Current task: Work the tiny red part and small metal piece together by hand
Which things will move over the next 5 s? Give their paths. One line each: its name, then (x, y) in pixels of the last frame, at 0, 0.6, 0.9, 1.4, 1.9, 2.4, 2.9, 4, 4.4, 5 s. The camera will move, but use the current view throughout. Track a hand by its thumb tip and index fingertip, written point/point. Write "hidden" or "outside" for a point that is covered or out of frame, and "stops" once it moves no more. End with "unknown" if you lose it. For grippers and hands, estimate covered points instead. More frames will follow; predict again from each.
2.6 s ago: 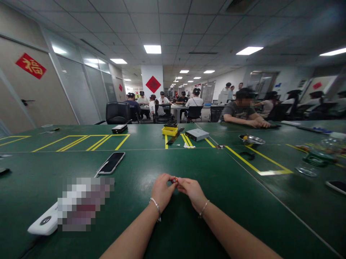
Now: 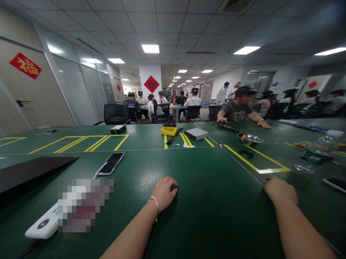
tiny red cap: hidden hidden hidden hidden hidden (192, 166) (177, 180) stops
small dark metal-tipped piece: (267, 181) (221, 165) (210, 167) (190, 171) (166, 175) (172, 177) (171, 179) (173, 181) stops
left hand: (176, 189)/(178, 187) (178, 186)/(179, 184) (183, 191)/(183, 192) (173, 176)/(176, 177) (170, 177)/(170, 170) (175, 180)/(174, 177) (175, 181)/(175, 178) (176, 183)/(176, 182) stops
right hand: (268, 181)/(266, 181) (223, 168)/(220, 166) (183, 192)/(181, 194) (203, 169)/(203, 170) (256, 176)/(256, 178) (194, 164)/(191, 167) (182, 177)/(180, 177) (179, 178)/(178, 178) (178, 180)/(175, 181) (176, 181)/(176, 180)

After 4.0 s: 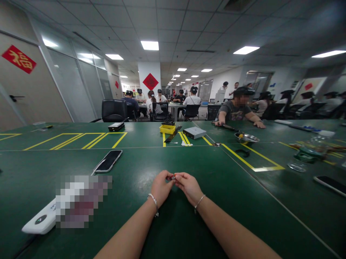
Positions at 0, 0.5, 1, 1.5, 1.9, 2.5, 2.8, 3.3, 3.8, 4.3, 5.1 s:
tiny red cap: (175, 178) (174, 178) (175, 178) (208, 180) (233, 181) (270, 183) (270, 183) (270, 183) (270, 183) (270, 183) hidden
small dark metal-tipped piece: (171, 178) (170, 179) (171, 179) (251, 173) (262, 180) (266, 181) (266, 181) (264, 178) (262, 175) (240, 163) (177, 182)
right hand: (177, 175)/(176, 175) (176, 177)/(173, 178) (174, 178)/(173, 177) (252, 171)/(251, 172) (262, 176)/(266, 177) (153, 220)/(144, 200) (153, 228)/(148, 197) (253, 173)/(254, 168) (262, 178)/(261, 175) (241, 166)/(238, 163) (241, 170)/(245, 165)

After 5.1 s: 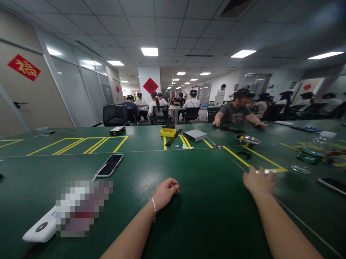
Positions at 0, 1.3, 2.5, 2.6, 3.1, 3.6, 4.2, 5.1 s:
tiny red cap: hidden (181, 183) (178, 182) (178, 182) (227, 175) (256, 171) hidden hidden
left hand: (178, 186)/(179, 187) (175, 187)/(176, 181) (175, 185)/(176, 184) (175, 185)/(176, 184) (177, 185)/(176, 185) (178, 191)/(182, 190) (187, 204)/(189, 193) (182, 198)/(185, 192)
right hand: (243, 172)/(247, 167) (182, 178)/(181, 180) (180, 178)/(176, 181) (180, 178)/(176, 181) (176, 184)/(176, 183) (253, 174)/(252, 172) (266, 179)/(269, 174) (262, 178)/(262, 175)

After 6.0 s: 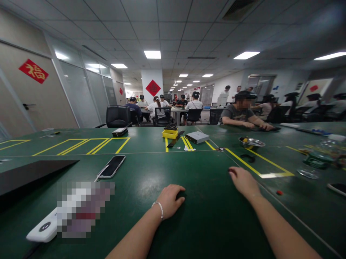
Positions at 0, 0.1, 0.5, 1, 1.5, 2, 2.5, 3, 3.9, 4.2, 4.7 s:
tiny red cap: (279, 193) (279, 193) (279, 193) hidden hidden hidden hidden (183, 190) stops
small dark metal-tipped piece: hidden (209, 175) (196, 180) (177, 187) (178, 187) (177, 187) (177, 187) (177, 190) stops
left hand: (183, 199)/(186, 191) (183, 198)/(185, 187) (181, 192)/(184, 192) (176, 185)/(178, 183) (178, 187)/(180, 184) (179, 190)/(181, 186) (179, 190)/(181, 189) (179, 189)/(181, 190) (179, 190)/(179, 189) (177, 185)/(180, 194) (179, 188)/(181, 191)
right hand: (231, 173)/(229, 171) (211, 177)/(209, 175) (183, 198)/(179, 191) (264, 185)/(268, 184) (252, 182)/(248, 181) (187, 182)/(187, 183) (183, 190)/(183, 187) (185, 186)/(184, 186) (182, 193)/(182, 188) (182, 191)/(182, 187) (183, 189)/(181, 185)

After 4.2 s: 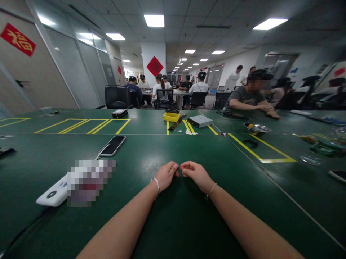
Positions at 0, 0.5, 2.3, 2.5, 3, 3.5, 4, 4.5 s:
tiny red cap: (182, 168) (181, 168) (280, 172) (279, 174) (284, 176) stops
small dark metal-tipped piece: (178, 168) (179, 168) (274, 174) (275, 174) (279, 174) (276, 171) (274, 169) (184, 169)
left hand: (177, 165)/(179, 173) (178, 167)/(180, 170) (178, 172)/(180, 169) (178, 173)/(180, 169) (178, 174)/(182, 166) (180, 177)/(183, 170) (179, 177)/(183, 171) (182, 172)/(183, 170)
right hand: (182, 171)/(181, 167) (182, 169)/(180, 165) (275, 173)/(276, 174) (275, 174)/(283, 178) (193, 169)/(192, 158) (264, 168)/(268, 167) (271, 172)/(273, 171) (187, 170)/(185, 169)

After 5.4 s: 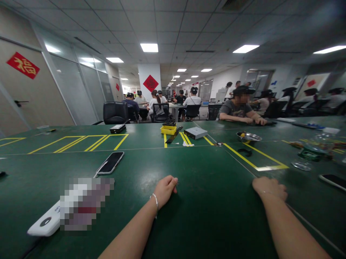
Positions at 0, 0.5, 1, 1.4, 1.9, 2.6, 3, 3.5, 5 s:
left hand: (177, 179)/(176, 189) (176, 185)/(178, 180) (175, 177)/(178, 186) (178, 184)/(179, 183) (175, 185)/(176, 182) (176, 180)/(178, 187) (176, 188)/(176, 184) (177, 186)/(177, 182) (175, 179)/(177, 173)
right hand: (257, 180)/(261, 181) (230, 167)/(228, 166) (181, 176)/(181, 175) (182, 178)/(181, 176) (182, 176)/(182, 180) (181, 179)/(180, 177) (181, 180)/(183, 178) (182, 179)/(181, 176) (183, 178)/(182, 176)

